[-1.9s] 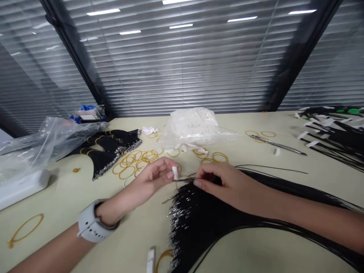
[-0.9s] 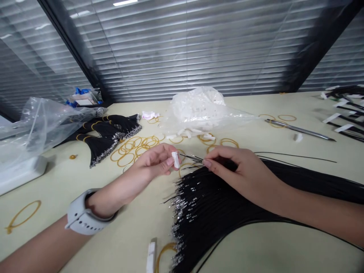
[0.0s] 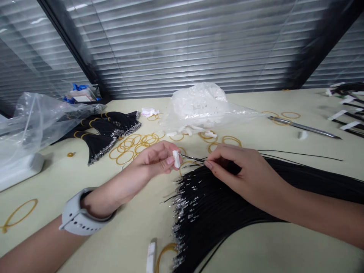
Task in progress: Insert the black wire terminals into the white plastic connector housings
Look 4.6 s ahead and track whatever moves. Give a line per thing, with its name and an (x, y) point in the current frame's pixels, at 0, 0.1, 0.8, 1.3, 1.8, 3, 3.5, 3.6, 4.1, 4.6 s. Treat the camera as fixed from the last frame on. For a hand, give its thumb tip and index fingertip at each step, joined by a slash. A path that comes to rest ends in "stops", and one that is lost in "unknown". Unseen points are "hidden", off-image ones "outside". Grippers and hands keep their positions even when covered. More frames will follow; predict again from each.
white plastic connector housing: (176, 159) (176, 159) (176, 159) (176, 159) (176, 161) (200, 182) (183, 165) (184, 166) stops
small bunch of black wires: (201, 161) (201, 161) (200, 163) (201, 163) (203, 161) (204, 179) (202, 160) stops
left hand: (178, 158)/(182, 159) (178, 158)/(182, 159) (177, 158)/(183, 154) (177, 157)/(183, 154) (177, 159)/(183, 153) (205, 184)/(208, 180) (188, 164)/(186, 160) (188, 165)/(188, 161) stops
right hand: (212, 164)/(212, 169) (211, 164)/(211, 170) (212, 166)/(211, 172) (214, 166)/(213, 173) (214, 164)/(214, 171) (212, 179)/(208, 184) (215, 162)/(211, 164) stops

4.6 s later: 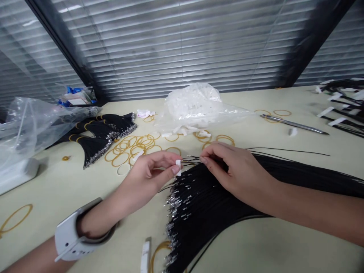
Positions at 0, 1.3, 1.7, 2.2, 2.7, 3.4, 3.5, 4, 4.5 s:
white plastic connector housing: (179, 168) (182, 169) (183, 171) (184, 174) (185, 179) (178, 171) stops
small bunch of black wires: (197, 159) (196, 163) (197, 164) (197, 165) (196, 167) (198, 161) stops
left hand: (182, 167)/(183, 162) (186, 169)/(186, 162) (187, 171)/(188, 164) (189, 174)/(191, 169) (191, 179)/(194, 171) (183, 169)/(184, 166) stops
right hand: (207, 160)/(206, 163) (205, 167)/(205, 170) (207, 168)/(206, 171) (207, 173)/(207, 175) (204, 175)/(202, 178) (206, 216)/(212, 219) (212, 211)/(216, 219) (208, 177)/(206, 184) (204, 174)/(204, 180)

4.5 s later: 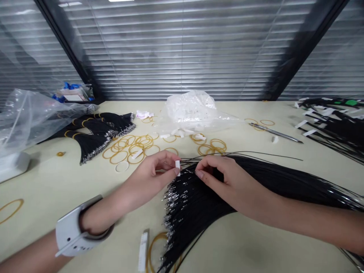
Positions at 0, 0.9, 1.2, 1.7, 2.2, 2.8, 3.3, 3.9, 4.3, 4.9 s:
white plastic connector housing: (177, 168) (182, 168) (182, 168) (181, 168) (180, 169) (181, 170) (183, 172) (183, 173) (183, 173) (185, 176)
black wire with metal terminal: (195, 172) (194, 179) (194, 179) (196, 175) (195, 175) (194, 177) (194, 179) stops
left hand: (182, 167)/(182, 163) (188, 174)/(182, 167) (186, 175)/(182, 167) (185, 171)/(182, 165) (182, 170)/(183, 165) (184, 171)/(184, 167) (186, 173)/(186, 170) (186, 172)/(188, 168) (186, 174)/(186, 168) (189, 176)/(188, 171)
right hand: (200, 171)/(199, 177) (205, 182)/(202, 185) (205, 181)/(204, 186) (207, 178)/(205, 182) (207, 177)/(205, 183) (204, 178)/(200, 183) (204, 180)/(203, 185) (202, 180)/(203, 187) stops

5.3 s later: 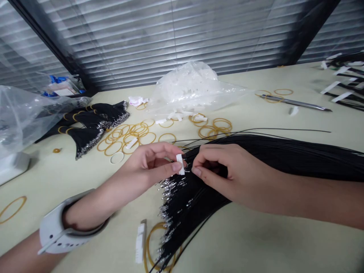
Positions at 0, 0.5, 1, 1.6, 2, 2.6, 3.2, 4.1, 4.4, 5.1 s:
left hand: (183, 166)/(183, 156) (185, 167)/(184, 156) (185, 166)/(186, 157) (185, 168)/(185, 158) (186, 169)/(184, 161) (187, 170)/(187, 163) (186, 169)/(184, 159) (185, 170)/(185, 159) (185, 169)/(185, 158) (183, 163)/(185, 163)

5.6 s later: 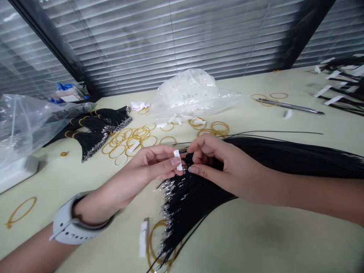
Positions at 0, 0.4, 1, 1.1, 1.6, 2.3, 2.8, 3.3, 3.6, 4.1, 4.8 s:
white plastic connector housing: (178, 160) (179, 161) (183, 165) (183, 165) (173, 155) (167, 152) (168, 153) (170, 156) (177, 163) (177, 156) (178, 178)
small bunch of black wires: (187, 152) (186, 152) (189, 149) (189, 149) (191, 147) (185, 144) (183, 144) (185, 147) (191, 149) stops
black wire with metal terminal: hidden hidden hidden hidden hidden (189, 161) (195, 160) (194, 163) (191, 168) (189, 162) (188, 175)
left hand: (181, 162)/(184, 159) (182, 163)/(185, 163) (189, 168)/(188, 170) (189, 167)/(189, 169) (176, 157)/(176, 146) (172, 154)/(171, 146) (170, 153)/(170, 146) (174, 158)/(174, 150) (183, 163)/(182, 157) (180, 156)/(179, 142) (170, 174)/(184, 166)
right hand: (193, 166)/(191, 156) (193, 168)/(191, 156) (193, 171)/(187, 157) (192, 171)/(188, 160) (197, 188)/(201, 190) (199, 162)/(195, 166) (204, 162)/(202, 166) (204, 165)/(203, 169) (200, 169)/(199, 173) (198, 164)/(196, 169) (196, 177)/(193, 175)

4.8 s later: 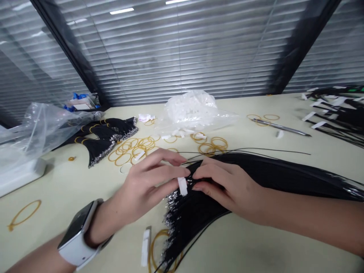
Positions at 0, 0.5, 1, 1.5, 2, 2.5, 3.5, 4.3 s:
white plastic connector housing: (183, 186) (187, 204) (172, 167) (170, 161) (174, 164) (176, 167) (178, 170) (181, 173)
small bunch of black wires: (196, 160) (195, 159) (191, 160) (188, 156) (189, 155) (190, 157) (193, 159) (195, 159)
black wire with metal terminal: (192, 184) (195, 195) hidden hidden hidden hidden hidden hidden
black wire with metal terminal: hidden hidden hidden hidden (194, 168) (195, 160) (196, 168) (195, 167)
left hand: (176, 182)/(189, 175) (173, 196)/(195, 186) (170, 172)/(171, 171) (175, 159)/(179, 161) (177, 162)/(179, 163) (180, 165)/(182, 165) (181, 167)/(186, 168) (185, 171)/(189, 171)
right hand: (199, 186)/(196, 184) (200, 195)/(197, 193) (204, 174)/(202, 174) (199, 185)/(198, 186) (199, 167)/(198, 170) (200, 162)/(200, 168) (202, 169)/(205, 175) (204, 167)/(204, 171)

